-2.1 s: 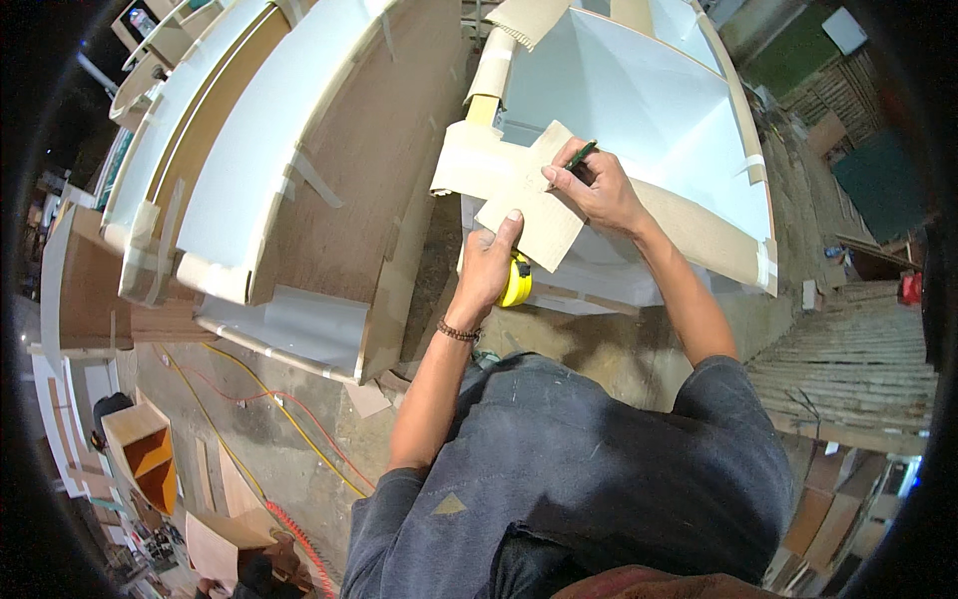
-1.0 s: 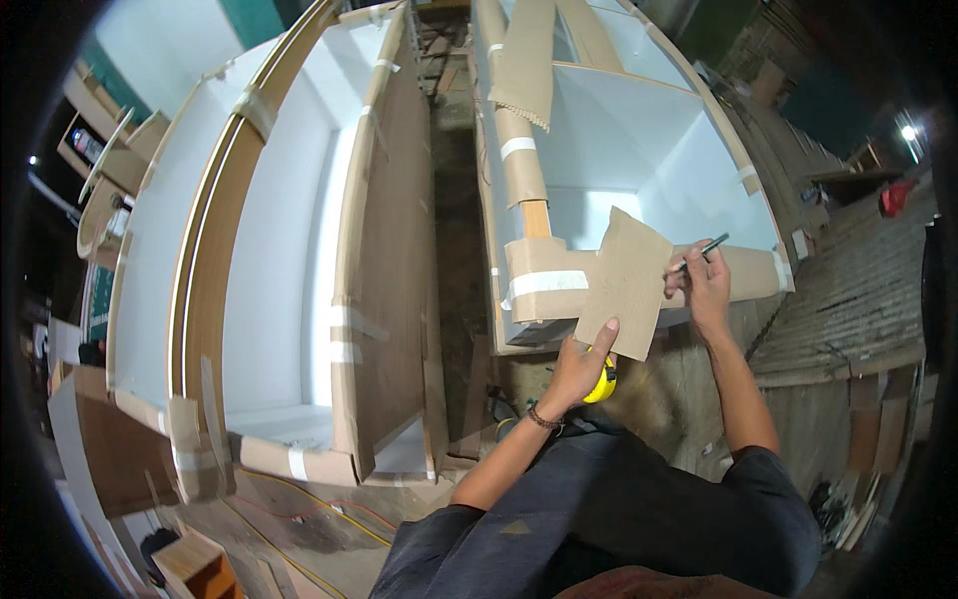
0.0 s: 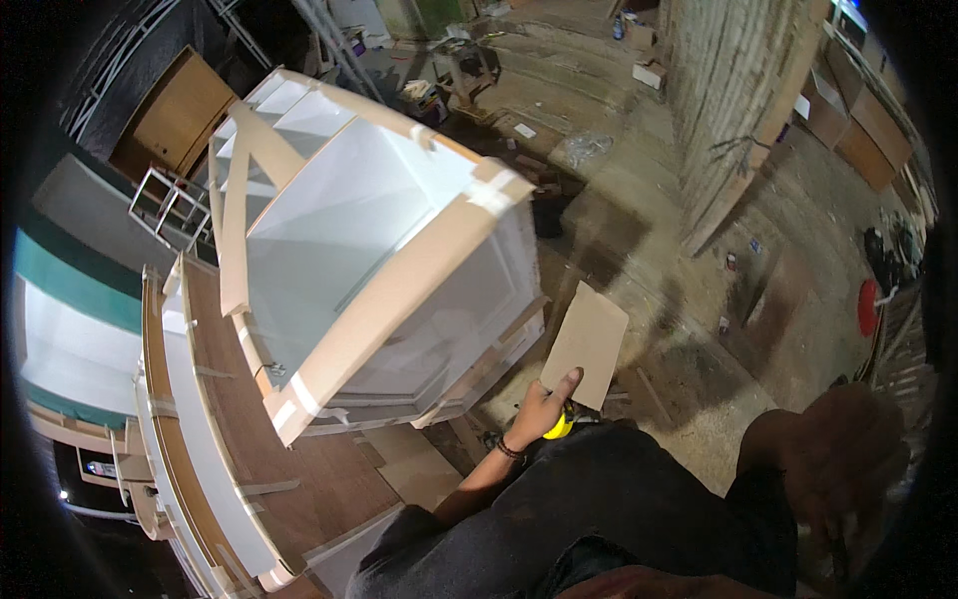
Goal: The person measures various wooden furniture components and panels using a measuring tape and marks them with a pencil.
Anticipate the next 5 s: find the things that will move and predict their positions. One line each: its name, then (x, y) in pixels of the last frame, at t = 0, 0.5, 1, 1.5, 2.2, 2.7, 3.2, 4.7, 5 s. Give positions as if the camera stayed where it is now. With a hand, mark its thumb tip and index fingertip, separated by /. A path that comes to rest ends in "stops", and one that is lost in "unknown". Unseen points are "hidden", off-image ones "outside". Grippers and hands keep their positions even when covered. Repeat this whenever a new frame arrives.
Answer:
brown cardboard piece: (587, 344) (700, 316) (774, 261) (817, 234) (839, 187) (847, 166) (890, 168) hidden hidden
yellow tape measure: (558, 424) (664, 373) (741, 284) (798, 247) (771, 208) (843, 169) (886, 165) hidden hidden
left hand: (576, 373)/(581, 374) (690, 336)/(683, 342) (758, 269)/(753, 272) (808, 231)/(805, 238) (779, 204)/(770, 206) (850, 167)/(842, 168) (891, 164)/(884, 166) unknown

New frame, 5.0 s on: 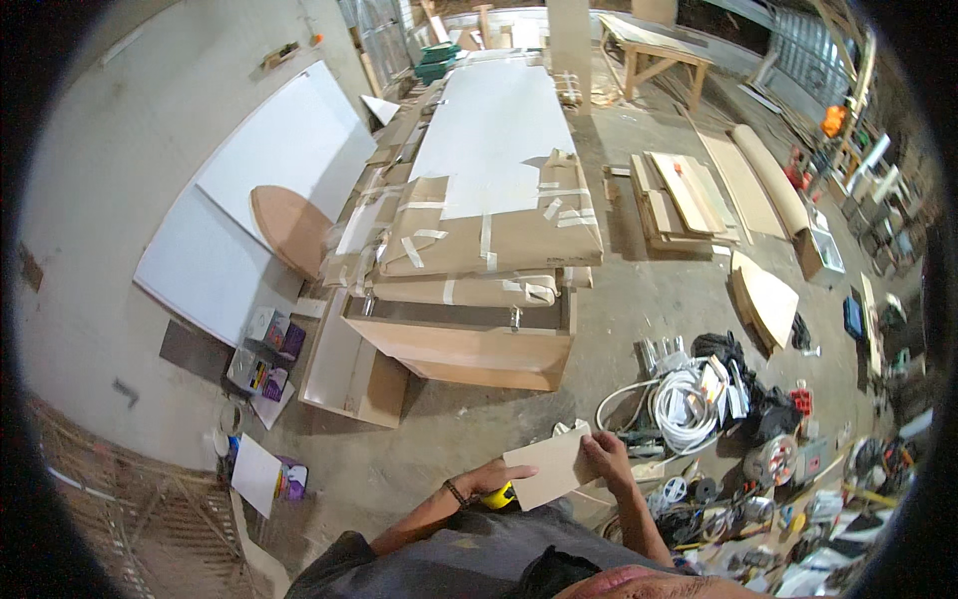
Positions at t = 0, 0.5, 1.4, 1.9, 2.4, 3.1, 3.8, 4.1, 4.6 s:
brown cardboard piece: (549, 467) (488, 473) (272, 542) (240, 592) outside outside outside outside hidden
yellow tape measure: (500, 496) (452, 517) (273, 574) (239, 590) outside outside outside hidden hidden
left hand: (533, 472)/(540, 465) (468, 486)/(475, 476) (256, 559)/(248, 552) (224, 589)/(231, 591) outside outside outside outside unknown
right hand: (587, 440)/(584, 443) (506, 425)/(513, 427) (277, 516)/(286, 517) (225, 559)/(231, 558) outside outside outside unknown

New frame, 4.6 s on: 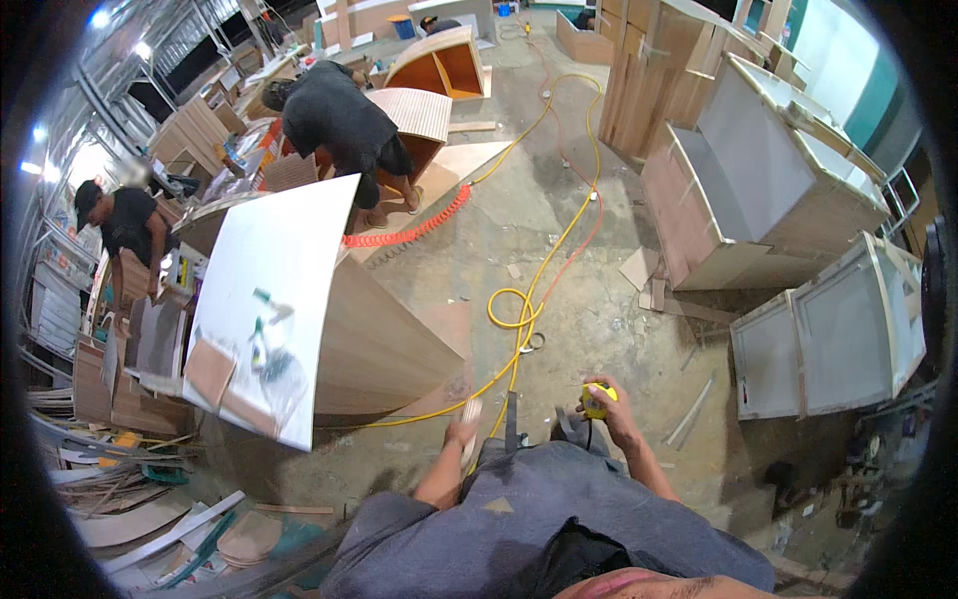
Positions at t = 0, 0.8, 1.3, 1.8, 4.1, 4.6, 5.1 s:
brown cardboard piece: (470, 424) (528, 138) (514, 73) (489, 36) (322, 50) (290, 64) (258, 74)
yellow tape measure: (597, 400) (555, 117) (544, 71) hidden hidden hidden hidden
left hand: (479, 417)/(460, 412) (512, 126)/(521, 136) (502, 68)/(508, 75) (480, 39)/(485, 44) unknown
right hand: (591, 388)/(588, 383) (543, 115)/(547, 124) (539, 65)/(541, 75) (491, 30)/(495, 39) (323, 49)/(329, 51) (291, 62)/(296, 64) (259, 73)/(261, 75)

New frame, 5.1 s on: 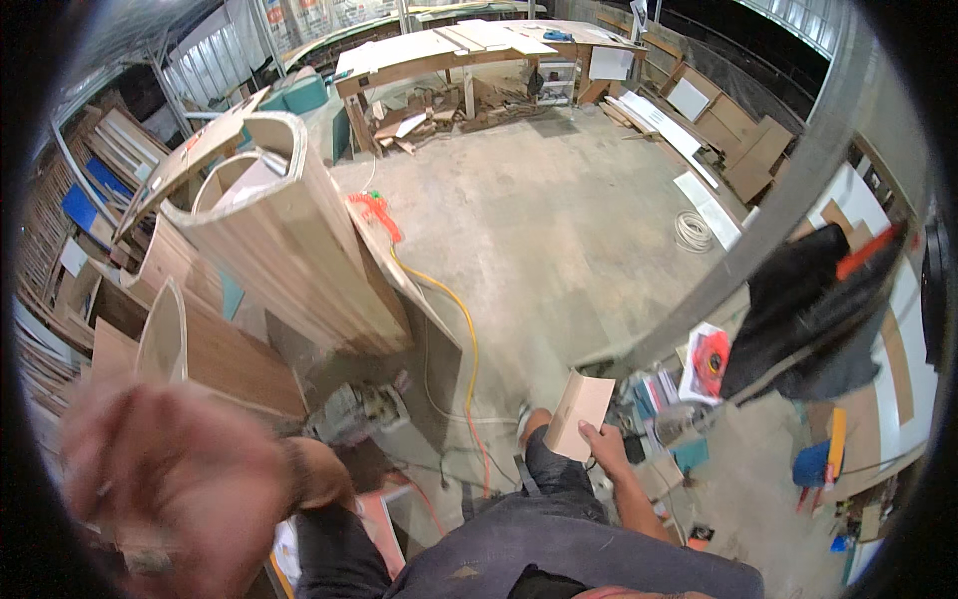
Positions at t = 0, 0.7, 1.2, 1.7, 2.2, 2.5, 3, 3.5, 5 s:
brown cardboard piece: (579, 415) (480, 150) (472, 89) (474, 46) (493, 44) (497, 37) stops
yellow tape measure: hidden (495, 159) (488, 98) (513, 72) (542, 68) (538, 54) (543, 53) (555, 57) (549, 58)
right hand: (583, 425)/(581, 434) (482, 153)/(490, 165) (482, 96)/(491, 96) (510, 73)/(514, 71) (538, 69)/(543, 68) (533, 55)/(538, 55) (537, 53)/(544, 55) (550, 58)/(555, 58) (545, 58)/(550, 60)

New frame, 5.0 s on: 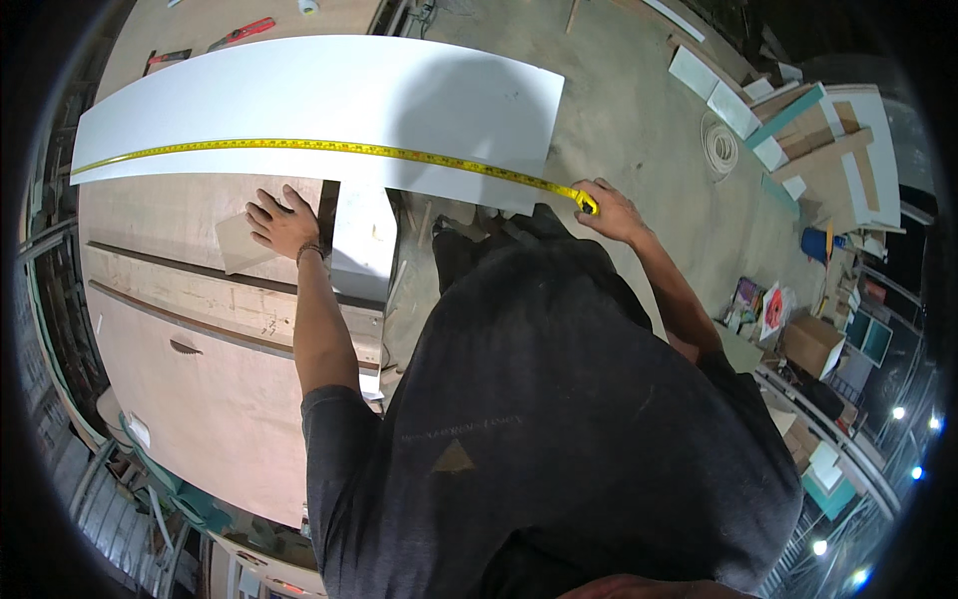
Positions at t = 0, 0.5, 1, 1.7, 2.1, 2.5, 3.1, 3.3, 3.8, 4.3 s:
yellow tape measure: (585, 202) (586, 203) (583, 199) (569, 186) (566, 186) (561, 188) (556, 189) (557, 189) (555, 186) (556, 201)
left hand: (289, 187)/(258, 192) (287, 189)/(257, 193) (290, 190)/(260, 193) (289, 186)/(259, 188) (342, 184)/(309, 177) (439, 188)/(414, 160) (438, 188)/(411, 159) (432, 185)/(404, 157) (433, 183)/(403, 159) (289, 165)/(308, 145)
right hand: (580, 216)/(577, 191) (579, 217)/(578, 187) (577, 214)/(574, 184) (561, 203)/(559, 173) (559, 206)/(554, 172) (553, 205)/(548, 173) (548, 203)/(547, 175) (549, 204)/(547, 176) (551, 204)/(548, 177) (551, 222)/(543, 189)

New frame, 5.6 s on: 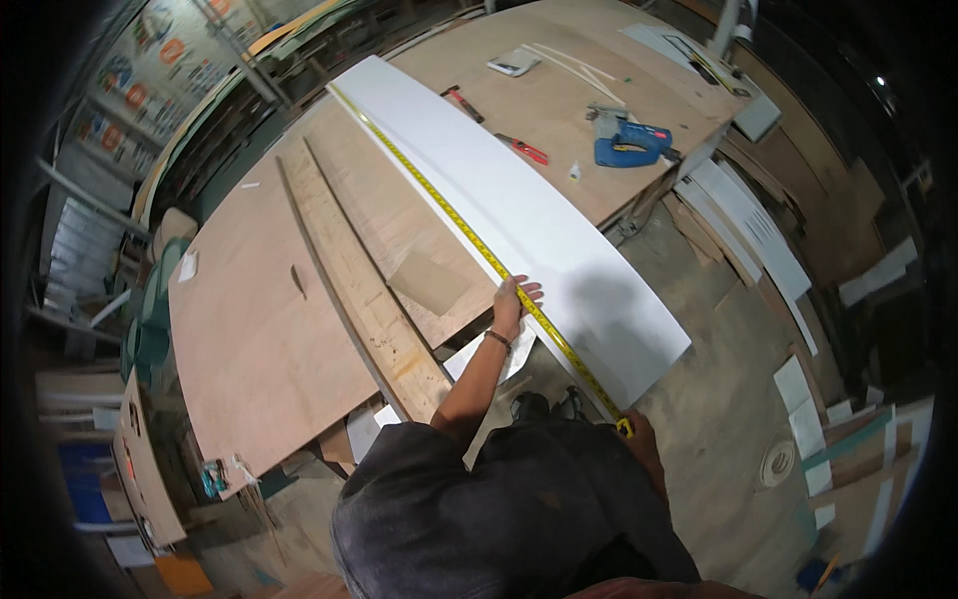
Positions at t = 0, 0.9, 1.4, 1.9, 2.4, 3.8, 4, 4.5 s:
yellow tape measure: (624, 427) (615, 426) (661, 408) (742, 367) (756, 300) (663, 109) (672, 107) (672, 107)
blue electric jigsaw: (629, 142) (629, 142) (629, 142) (629, 142) (629, 142) (677, 157) (706, 170) (789, 302)
left hand: (508, 276)/(525, 278) (526, 286)/(541, 292) (649, 351)/(655, 360) (729, 344)/(724, 354) (619, 171)/(624, 175) (688, 155)/(669, 163) (723, 175)/(701, 182) (795, 289)/(795, 329)
right hand: (608, 433)/(622, 413) (598, 430)/(622, 409) (648, 411)/(665, 397) (745, 358)/(750, 352) (748, 292)/(752, 289) (661, 115)/(653, 103) (706, 159)/(700, 160) (800, 306)/(783, 316)

